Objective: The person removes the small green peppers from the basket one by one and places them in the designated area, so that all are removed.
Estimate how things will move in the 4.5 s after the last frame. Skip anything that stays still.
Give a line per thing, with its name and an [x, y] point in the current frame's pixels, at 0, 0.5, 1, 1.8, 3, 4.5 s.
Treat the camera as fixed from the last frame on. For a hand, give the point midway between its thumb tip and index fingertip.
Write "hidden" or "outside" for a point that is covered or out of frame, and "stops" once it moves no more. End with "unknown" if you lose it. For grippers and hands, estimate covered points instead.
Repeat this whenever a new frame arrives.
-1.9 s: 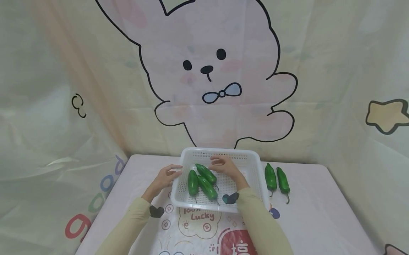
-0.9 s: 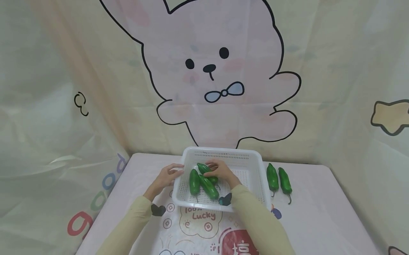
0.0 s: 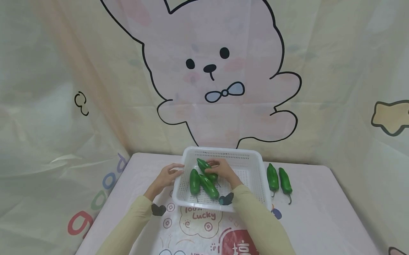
green pepper: [207, 169] [209, 163] [218, 160] [233, 158] [253, 161] [286, 168]
right hand: [208, 167] [210, 160] [220, 156] [235, 153] [257, 156] [293, 165]

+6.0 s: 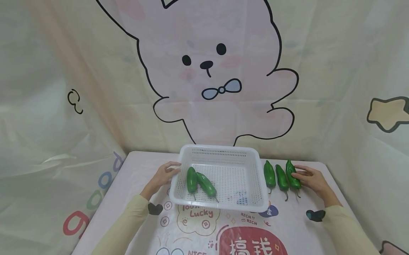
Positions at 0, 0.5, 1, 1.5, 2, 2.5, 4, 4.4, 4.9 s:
right hand: [298, 171] [296, 173] [297, 173] [301, 173] [302, 171] [292, 170] [255, 153] [246, 149] [235, 147]

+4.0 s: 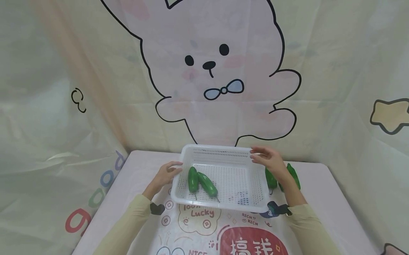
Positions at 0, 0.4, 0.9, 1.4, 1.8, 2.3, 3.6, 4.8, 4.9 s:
right hand: [256, 153] [248, 149] [237, 147] [227, 148] [222, 152] [216, 156] [205, 174] [205, 173] [205, 171]

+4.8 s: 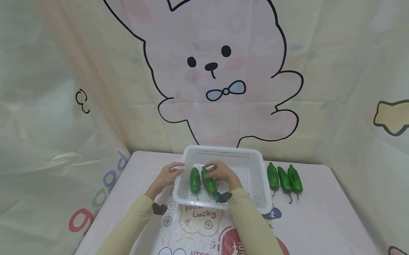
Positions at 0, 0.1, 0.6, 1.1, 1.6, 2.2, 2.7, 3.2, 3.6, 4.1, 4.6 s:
green pepper: [209, 181] [208, 180] [206, 174] [204, 170] [206, 164] [217, 162] [230, 164] [241, 166] [253, 169] [266, 171] [280, 173]
right hand: [207, 173] [207, 172] [206, 163] [206, 159] [209, 153] [220, 152] [232, 154] [245, 156] [258, 158] [271, 161] [285, 163]

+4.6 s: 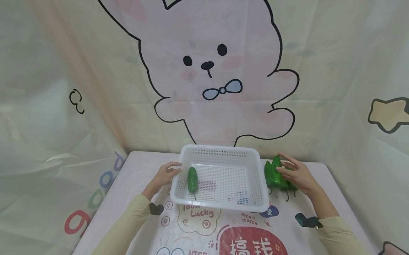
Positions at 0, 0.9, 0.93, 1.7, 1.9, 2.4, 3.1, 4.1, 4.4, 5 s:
green pepper: [277, 171] [299, 176] [300, 176] [304, 178] stops
right hand: [282, 161] [306, 167] [306, 167] [307, 171] [307, 173] [307, 173] [309, 163] [262, 148] [244, 146] [219, 150]

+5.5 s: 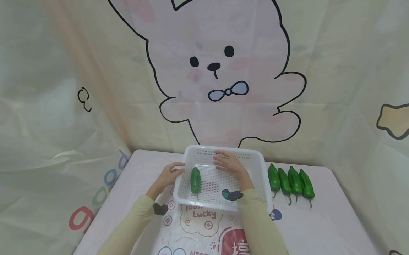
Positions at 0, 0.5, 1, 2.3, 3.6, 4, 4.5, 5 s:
green pepper: [196, 181] [196, 181] [196, 181] [195, 180] [212, 162] [220, 164] [234, 169] [252, 172]
right hand: [217, 156] [203, 165] [199, 170] [196, 172] [214, 151] [222, 153] [237, 158] [256, 162]

